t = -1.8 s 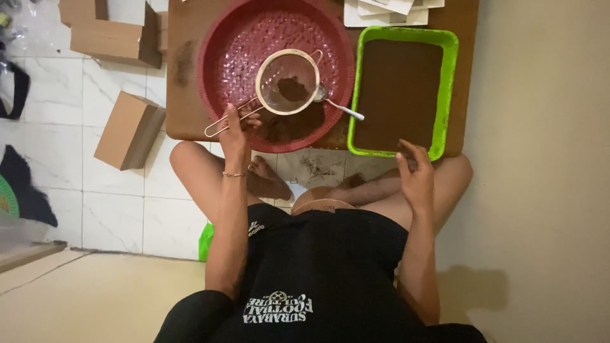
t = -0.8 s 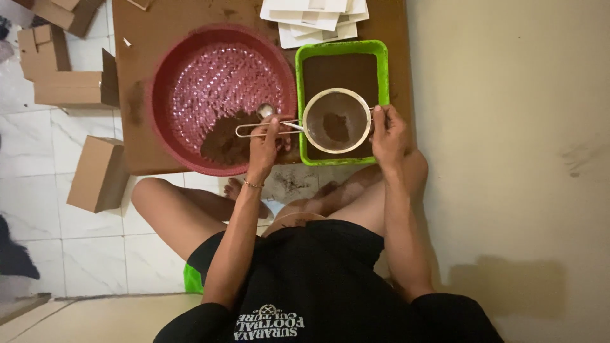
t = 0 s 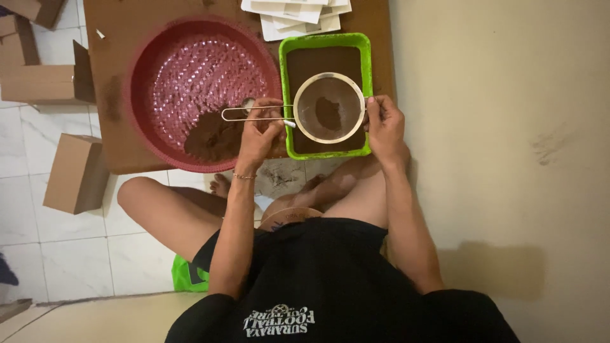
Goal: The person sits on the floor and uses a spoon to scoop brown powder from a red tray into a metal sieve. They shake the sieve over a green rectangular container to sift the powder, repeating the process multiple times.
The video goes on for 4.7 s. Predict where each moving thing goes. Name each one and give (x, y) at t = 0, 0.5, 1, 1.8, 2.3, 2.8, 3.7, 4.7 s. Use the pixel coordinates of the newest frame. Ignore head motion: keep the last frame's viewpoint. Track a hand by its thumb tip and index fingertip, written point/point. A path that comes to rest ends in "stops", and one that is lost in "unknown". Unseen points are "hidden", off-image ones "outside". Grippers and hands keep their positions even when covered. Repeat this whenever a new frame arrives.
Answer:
metal sieve with wire handle: (328, 109) (342, 94) (332, 100) (320, 106) (320, 106) (320, 95) (323, 100) (326, 98)
left hand: (282, 123)/(279, 102) (264, 118)/(256, 86) (264, 101)/(263, 75) (248, 86)/(269, 91) (248, 86)/(270, 90) (247, 83)/(269, 84) (255, 81)/(276, 88) (257, 79)/(279, 85)
right hand: (373, 98)/(364, 109) (389, 98)/(379, 106) (377, 104)/(369, 110) (365, 109)/(358, 118) (366, 107)/(358, 115) (364, 107)/(360, 107) (362, 107)/(364, 103) (366, 104)/(365, 100)

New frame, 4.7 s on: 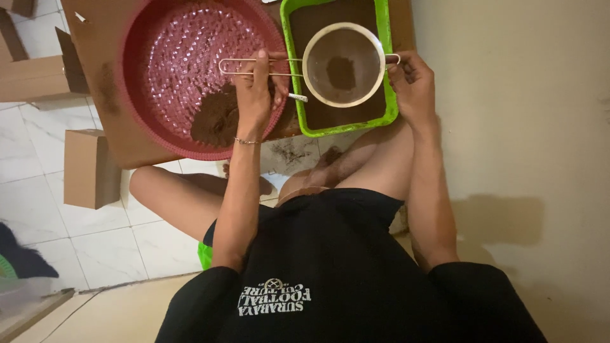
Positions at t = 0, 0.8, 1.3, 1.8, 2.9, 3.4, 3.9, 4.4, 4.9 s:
metal sieve with wire handle: (342, 65) (363, 57) (365, 53) (367, 52) (365, 24) (364, 19) (359, 3) outside outside
left hand: (262, 52)/(286, 56) (283, 42)/(306, 46) (286, 41)/(309, 45) (287, 36)/(311, 41) (281, 11)/(305, 15) (278, 1)/(305, 9) outside outside outside
right hand: (389, 65)/(386, 61) (409, 64)/(407, 62) (413, 63)/(412, 58) (414, 55)/(411, 51) (416, 30)/(414, 25) (415, 13)/(412, 15) (414, 2)/(410, 4) outside outside

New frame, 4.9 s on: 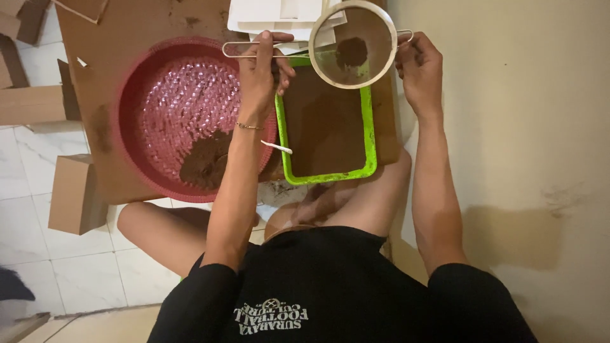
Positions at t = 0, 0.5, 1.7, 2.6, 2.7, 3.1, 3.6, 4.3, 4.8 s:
metal sieve with wire handle: (351, 45) (352, 43) (334, 39) (324, 35) (325, 41) (321, 29) (319, 32) (317, 40) (318, 40)
left hand: (265, 33)/(291, 37) (265, 33)/(292, 39) (244, 39)/(271, 37) (237, 30)/(261, 29) (237, 33)/(264, 34) (230, 29)/(257, 27) (231, 30)/(252, 36) (227, 30)/(256, 31) (225, 30)/(255, 30)
right hand: (403, 43)/(394, 48) (403, 41)/(393, 42) (383, 33)/(375, 35) (378, 31)/(375, 32) (374, 34)/(371, 31) (375, 33)/(372, 29) (372, 31)/(367, 28) (369, 34)/(366, 29) (366, 36)/(364, 31)

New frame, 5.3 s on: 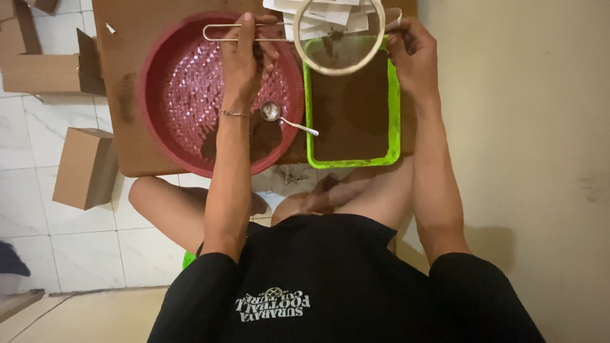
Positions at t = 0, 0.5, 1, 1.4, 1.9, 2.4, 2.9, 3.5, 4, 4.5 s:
metal sieve with wire handle: (337, 31) (341, 38) (342, 36) (344, 36) (341, 40) (341, 44) (341, 48) (341, 50) stops
left hand: (247, 16)/(274, 19) (252, 20)/(279, 24) (250, 21)/(278, 22) (255, 21)/(282, 23) (256, 13)/(284, 20) (263, 17)/(287, 26) (260, 19)/(286, 26) (260, 23)/(287, 31) (261, 22)/(286, 33) (260, 28)/(288, 36)
right hand: (386, 35)/(385, 30) (390, 43)/(386, 32) (392, 38)/(389, 30) (393, 46)/(388, 31) (393, 50)/(388, 42) (387, 49)/(391, 42) (391, 48)/(396, 29) (389, 53)/(400, 25) (389, 54)/(408, 21) (384, 57)/(410, 19)

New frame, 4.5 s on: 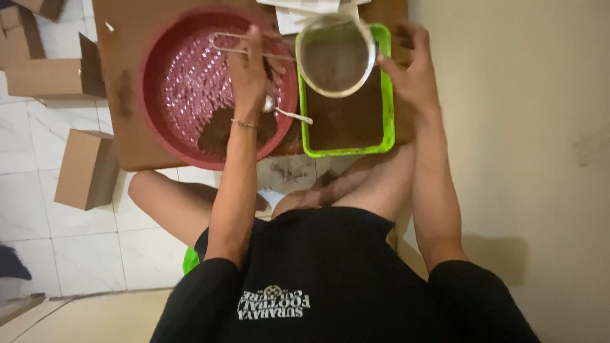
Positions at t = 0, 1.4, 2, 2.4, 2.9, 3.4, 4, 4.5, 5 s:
metal sieve with wire handle: (335, 55) (338, 94) (350, 96) (338, 100) (343, 107) (361, 115) (375, 108) (354, 98) (302, 105)
left hand: (257, 31)/(284, 39) (295, 128)/(290, 102) (183, 190)/(176, 172) (174, 197)/(169, 176) (177, 196)/(172, 178) (179, 200)/(167, 180) (153, 203)/(155, 181) (300, 158)/(289, 130) (230, 129)/(247, 121)
right hand: (377, 60)/(400, 23) (304, 117)/(297, 127) (306, 121)/(298, 114) (293, 120)/(285, 109) (298, 122)/(292, 114) (314, 131)/(309, 125) (326, 132)/(318, 121) (305, 126)/(298, 120) (259, 149)/(257, 127)

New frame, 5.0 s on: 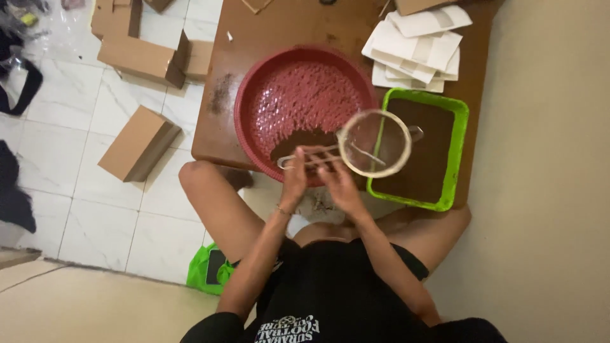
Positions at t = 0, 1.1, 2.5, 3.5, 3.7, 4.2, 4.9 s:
metal sieve with wire handle: (374, 144) (284, 107) (286, 108) (290, 114) (289, 115) (302, 125) (286, 111)
metal spoon: (362, 152) (362, 137) (356, 114) (347, 146) (349, 145) (316, 132) (360, 141)
left hand: (308, 144)/(316, 142) (218, 132)/(239, 124) (225, 125)/(247, 120) (231, 128)/(251, 124) (232, 129)/(252, 124) (240, 130)/(265, 128) (228, 128)/(249, 122)
right hand: (321, 169)/(321, 150) (371, 145)/(379, 137) (365, 122)/(362, 131) (357, 158)/(351, 157) (362, 160)/(353, 154) (334, 144)/(321, 136) (374, 159)/(370, 153)

